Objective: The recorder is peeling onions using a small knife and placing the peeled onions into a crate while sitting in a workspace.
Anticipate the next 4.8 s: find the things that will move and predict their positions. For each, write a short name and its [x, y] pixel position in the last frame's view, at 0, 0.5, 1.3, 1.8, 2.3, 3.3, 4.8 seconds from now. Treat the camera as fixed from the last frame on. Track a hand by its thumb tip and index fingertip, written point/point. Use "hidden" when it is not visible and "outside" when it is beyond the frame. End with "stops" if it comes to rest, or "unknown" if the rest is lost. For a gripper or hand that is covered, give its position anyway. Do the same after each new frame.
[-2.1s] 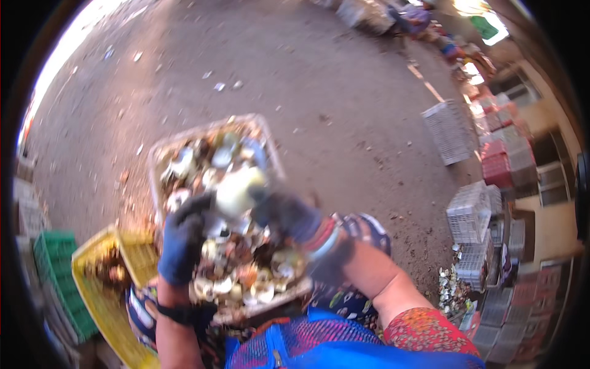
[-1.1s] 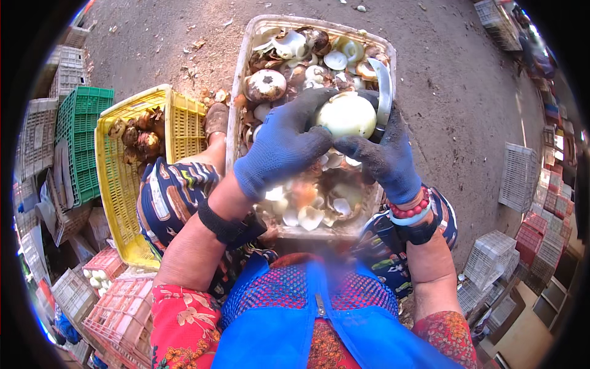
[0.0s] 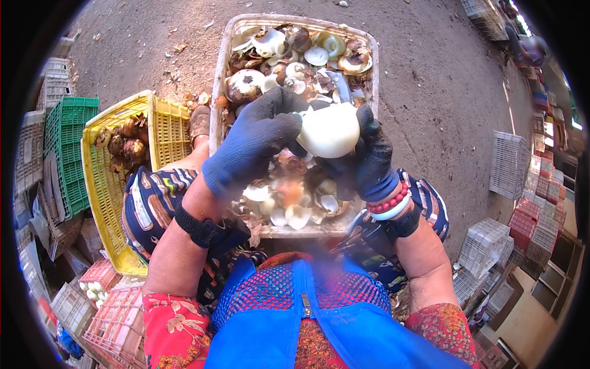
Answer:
small curved knife: [344, 90] [368, 87] [386, 84] [361, 92] [352, 79] hidden hidden
white peeled onion: [328, 130] [326, 113] [285, 105] [287, 99] [180, 206] [128, 352] hidden
left hand: [300, 122]/[305, 114] [302, 105]/[290, 91] [270, 97]/[297, 92] [247, 81]/[303, 82] [212, 221]/[121, 167] [114, 349]/[112, 347] [139, 351]/[128, 343]
right hand: [374, 101]/[317, 102] [348, 114]/[328, 92] [371, 104]/[340, 94] [341, 112]/[337, 111] [344, 111]/[332, 102] [335, 62]/[332, 63] [403, 92]/[403, 80]

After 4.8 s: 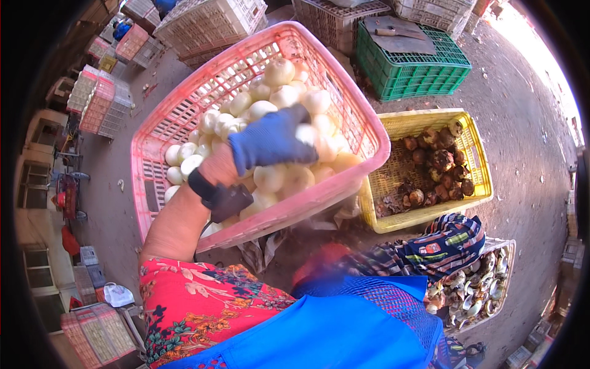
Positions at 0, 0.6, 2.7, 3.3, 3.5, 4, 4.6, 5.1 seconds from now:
small curved knife: hidden hidden [470, 365] [463, 368] outside stops
left hand: [315, 152]/[309, 125] [370, 302]/[365, 291] [426, 303]/[425, 302] [419, 300]/[419, 299] [418, 301]/[418, 300] [424, 304]/[425, 304] stops
right hand: [476, 334]/[482, 332] [487, 333]/[485, 333] [471, 349]/[469, 347] [465, 361]/[466, 356] [459, 368]/[460, 364] stops

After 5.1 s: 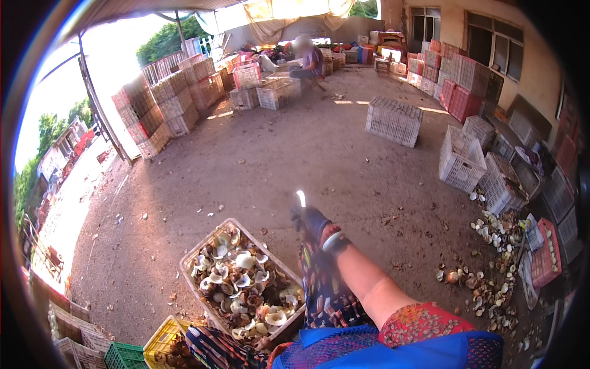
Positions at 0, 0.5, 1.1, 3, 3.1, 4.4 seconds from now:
small curved knife: [302, 201] [299, 202] [300, 202] [274, 215] [272, 215] [274, 205]
left hand: [291, 292]/[291, 288] [291, 284]/[291, 279] [298, 274]/[298, 268] unknown
right hand: [294, 209]/[294, 213] [291, 211]/[290, 215] [293, 211]/[292, 214] [266, 225]/[269, 227] [265, 225]/[269, 227] [278, 204]/[275, 214]

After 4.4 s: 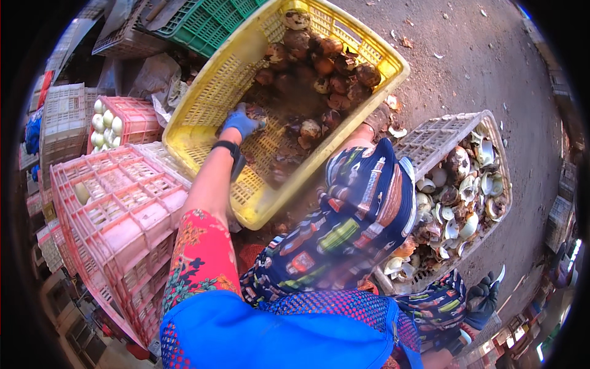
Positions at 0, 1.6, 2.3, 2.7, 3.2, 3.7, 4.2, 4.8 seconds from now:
small curved knife: [499, 279] [511, 240] [501, 234] [493, 228] [482, 219] hidden hidden [477, 235]
large brown-skinned onion: [255, 114] [494, 234] [465, 230] [462, 205] [465, 201] [493, 192] [500, 236] [482, 215]
left hand: [262, 124]/[244, 103] [496, 245]/[494, 225] [452, 232]/[476, 232] [446, 211]/[454, 200] [467, 203]/[466, 190] [497, 179]/[499, 185] [502, 251]/[504, 231] [472, 234]/[486, 198]
right hand: [497, 284]/[492, 274] [495, 259]/[507, 251] [492, 249]/[496, 245] [470, 245]/[479, 231] [481, 224]/[473, 223] [488, 244]/[482, 237] [490, 242]/[483, 233] [472, 248]/[491, 238]

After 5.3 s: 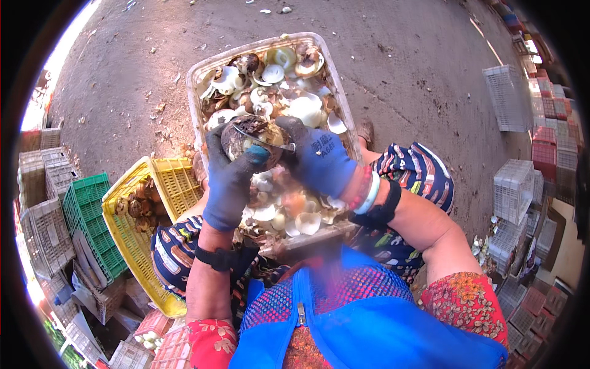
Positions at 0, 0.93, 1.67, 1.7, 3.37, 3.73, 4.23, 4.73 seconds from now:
small curved knife: [269, 143] hidden [284, 123] [290, 116] [307, 113] [278, 123] [276, 144] [311, 95]
large brown-skinned onion: [254, 143] [264, 157] [250, 155] [248, 154] [247, 125] [242, 137] [240, 140] [257, 130]
left hand: [262, 149]/[241, 121] [243, 166]/[253, 145] [208, 152]/[246, 136] [206, 152]/[244, 135] [214, 129]/[245, 116] [215, 141]/[231, 124] [237, 148]/[229, 134] [258, 143]/[247, 119]
right hand: [283, 151]/[281, 119] [283, 153]/[276, 129] [285, 159]/[278, 154] [287, 156]/[280, 152] [305, 154]/[291, 138] [274, 154]/[280, 145] [280, 155]/[285, 144] [291, 125]/[283, 126]

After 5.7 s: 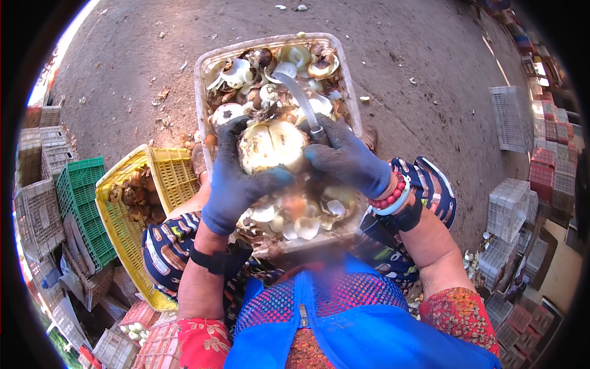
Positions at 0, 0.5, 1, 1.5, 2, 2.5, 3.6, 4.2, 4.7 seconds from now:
small curved knife: [303, 104] [305, 109] [314, 130] [319, 119] [300, 107] [299, 110] [303, 118] [292, 139] [285, 154]
large brown-skinned onion: [272, 149] [276, 149] [273, 150] [273, 153] [257, 137] [281, 152] [240, 143] [248, 147] [251, 153]
left hand: [292, 178]/[255, 116] [284, 165]/[263, 124] [273, 157]/[262, 130] [279, 167]/[266, 132] [249, 142]/[248, 127] [286, 156]/[275, 128] [190, 134]/[254, 118] [202, 138]/[251, 115] [222, 134]/[255, 124]
right hand: [306, 152]/[301, 137] [312, 153]/[303, 140] [303, 155]/[306, 141] [304, 151]/[301, 143] [294, 138]/[284, 139] [296, 155]/[302, 132] [324, 137]/[304, 153] [308, 160]/[288, 132] [289, 176]/[282, 186]

